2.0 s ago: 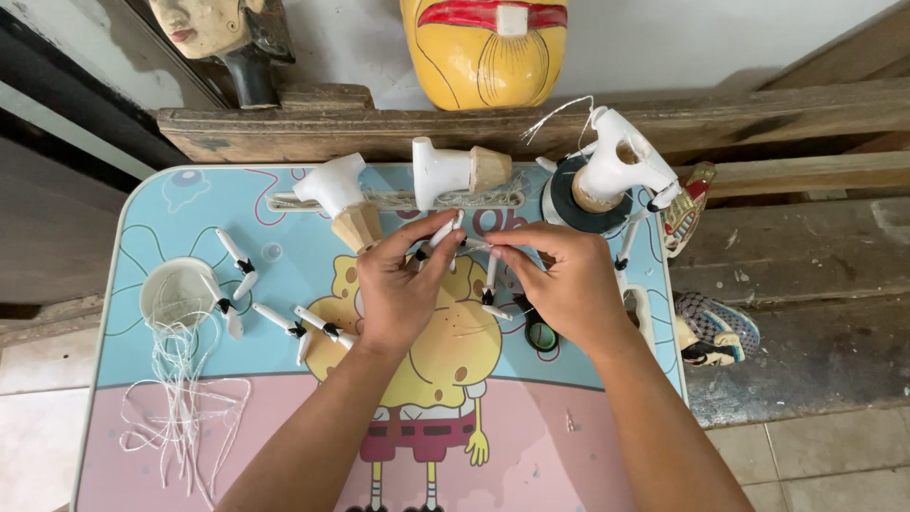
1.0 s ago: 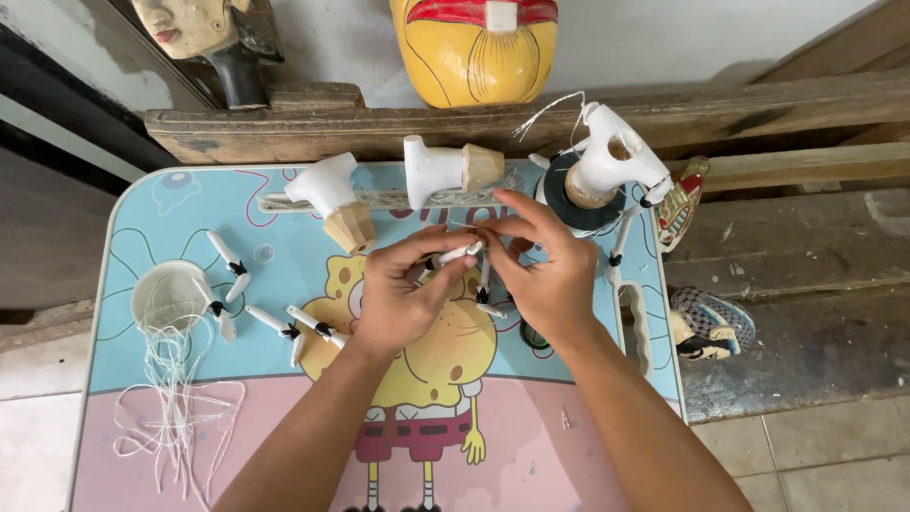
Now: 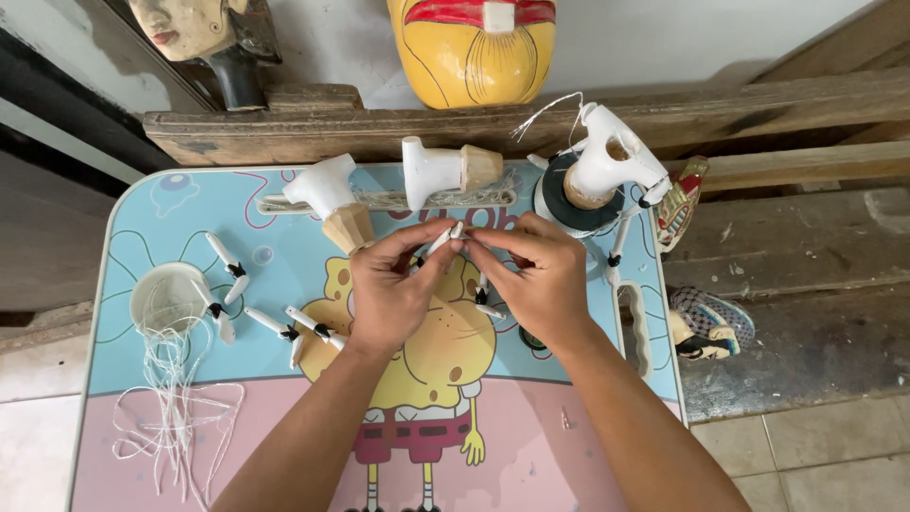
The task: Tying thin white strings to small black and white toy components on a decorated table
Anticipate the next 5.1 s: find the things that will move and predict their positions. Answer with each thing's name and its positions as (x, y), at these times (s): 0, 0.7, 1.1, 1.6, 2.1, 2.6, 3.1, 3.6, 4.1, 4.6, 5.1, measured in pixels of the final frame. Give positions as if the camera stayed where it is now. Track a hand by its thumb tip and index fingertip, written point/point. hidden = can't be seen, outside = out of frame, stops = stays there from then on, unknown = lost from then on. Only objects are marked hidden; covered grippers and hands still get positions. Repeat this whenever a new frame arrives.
right hand: (470, 236)/(472, 233) (471, 241)/(471, 221) (480, 235)/(475, 234) (485, 227)/(482, 221) (487, 227)/(485, 220) (479, 231)/(478, 228) (479, 228)/(476, 224) (478, 230)/(477, 225) (478, 231)/(476, 226) (476, 235)/(475, 226) (480, 228)/(476, 221)

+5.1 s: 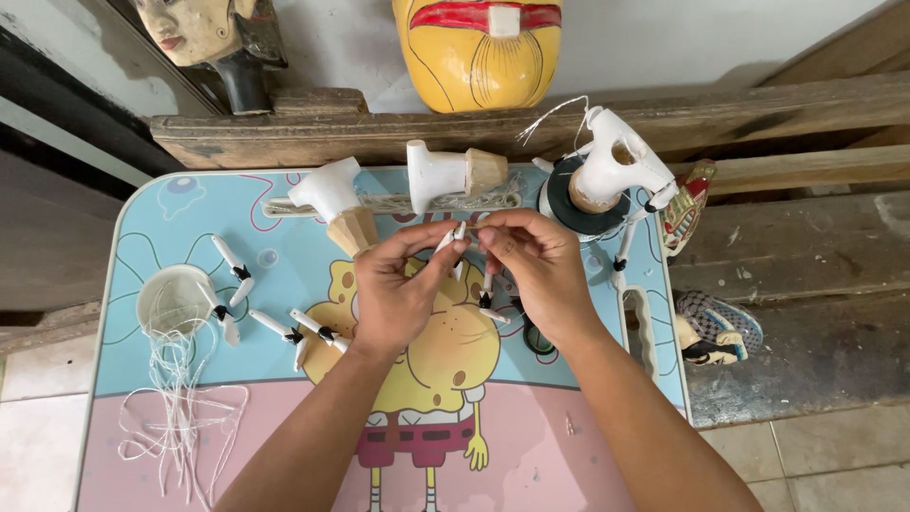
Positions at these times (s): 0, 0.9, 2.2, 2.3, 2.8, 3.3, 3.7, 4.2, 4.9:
short thin white string: (475, 230) (488, 224) (502, 222) (502, 222) (500, 221) (500, 232) stops
left hand: (463, 247)/(454, 223) (459, 240)/(450, 217) (469, 247)/(458, 228) (472, 246)/(465, 225) (463, 241)/(462, 217) (456, 243)/(452, 216) (452, 243)/(451, 216) (451, 243)/(452, 217) (449, 234)/(450, 211)

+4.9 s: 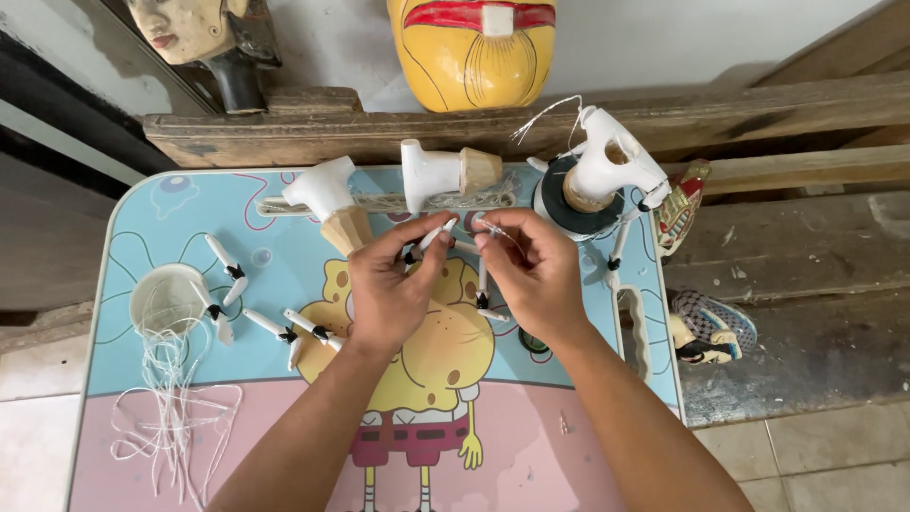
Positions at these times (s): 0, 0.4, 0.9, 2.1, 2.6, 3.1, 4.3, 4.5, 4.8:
short thin white string: (495, 230) (489, 235) (491, 234) (489, 235) (484, 237) stops
left hand: (445, 232)/(446, 209) (447, 236)/(448, 214) (448, 234)/(449, 211) (454, 242)/(458, 224) (456, 244)/(463, 225) (464, 245)/(458, 222) (458, 245)/(449, 220) stops
right hand: (482, 241)/(479, 226) (474, 242)/(474, 234) (475, 241)/(475, 234) (478, 242)/(471, 238) stops

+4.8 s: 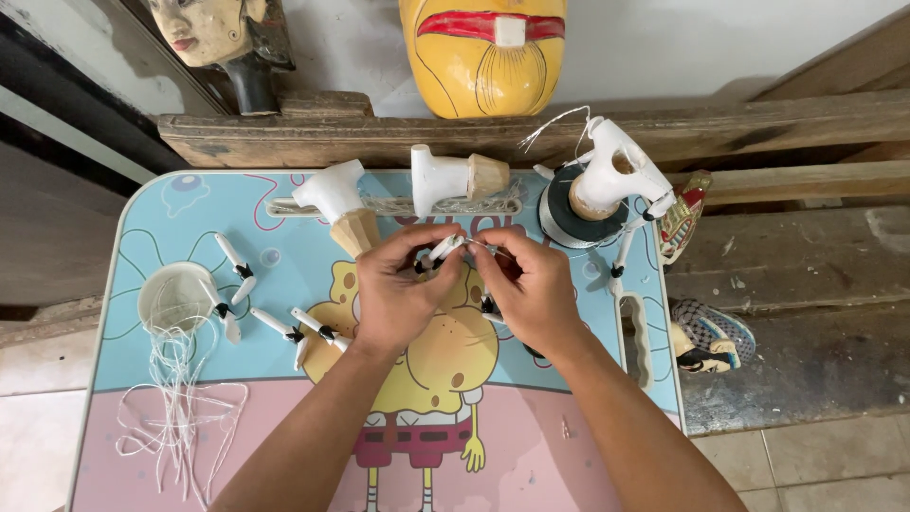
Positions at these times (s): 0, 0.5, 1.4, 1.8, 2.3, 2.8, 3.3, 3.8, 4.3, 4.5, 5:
left hand: (459, 251)/(454, 226) (457, 255)/(454, 231) (458, 255)/(456, 229) (456, 245)/(453, 217) (448, 238)/(443, 208) (446, 238)/(441, 209) (451, 241)/(448, 212) stops
right hand: (479, 249)/(472, 246) (477, 251)/(466, 248) (481, 248)/(472, 246) (504, 252)/(486, 212) (496, 246)/(487, 226) (499, 246)/(488, 241) (494, 247)/(483, 237) (471, 258)/(473, 227) (489, 258)/(487, 236) (488, 251)/(485, 251) (488, 243)/(486, 237)

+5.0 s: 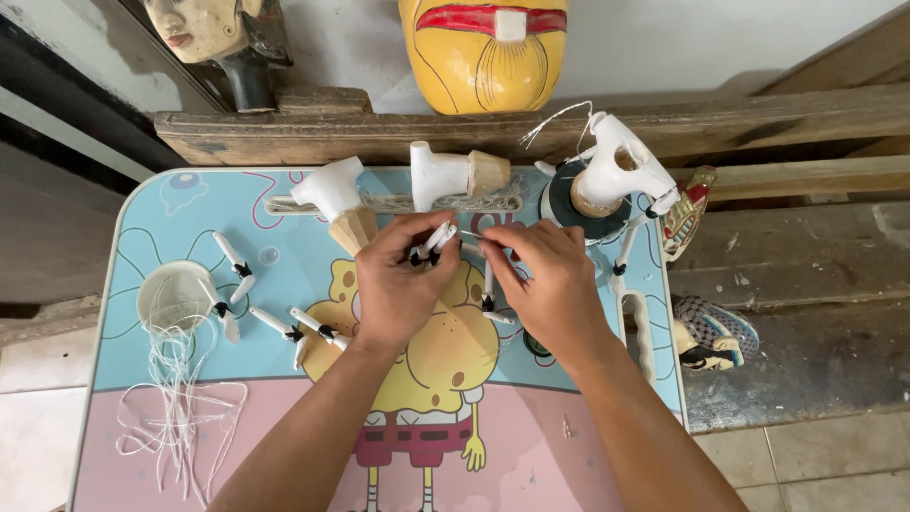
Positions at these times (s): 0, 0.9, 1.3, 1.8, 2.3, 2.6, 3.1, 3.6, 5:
short thin white string: (472, 236) (481, 232) (474, 241) (473, 250) (476, 240) (477, 242) (477, 256) (479, 253) (470, 252)
right hand: (489, 240)/(486, 235) (512, 231)/(500, 232) (498, 238)/(484, 238) (477, 245)/(478, 226) (495, 243)/(487, 244) (491, 243)/(484, 242) (490, 263)/(482, 213) (478, 266)/(481, 241) (483, 248)/(473, 245)

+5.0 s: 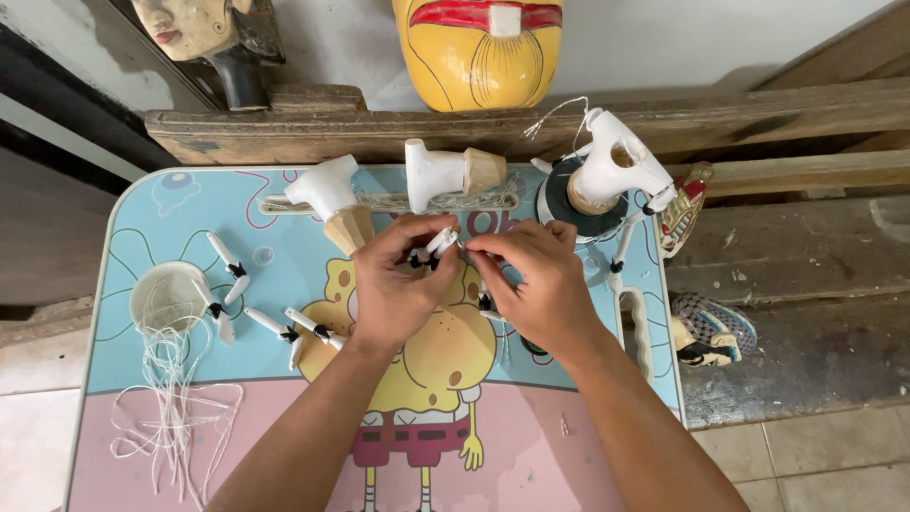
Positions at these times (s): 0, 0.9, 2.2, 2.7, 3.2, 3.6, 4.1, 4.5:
small white jointed puppet arm with black band: (434, 247) (436, 248) (436, 259) (423, 244) (415, 240) stops
short thin white string: (466, 250) (466, 262) (472, 267) (476, 239) (476, 253) (479, 267) (481, 286) (477, 288)
left hand: (454, 245)/(453, 218) (452, 247)/(453, 223) (457, 260)/(457, 236) (445, 241)/(439, 214) (436, 235)/(427, 208) stops
right hand: (479, 247)/(469, 244) (475, 247)/(468, 236) (478, 251)/(468, 249) (485, 239)/(493, 231) (489, 257)/(475, 251) (500, 268)/(472, 260) (506, 279)/(486, 276) (478, 271)/(482, 258)

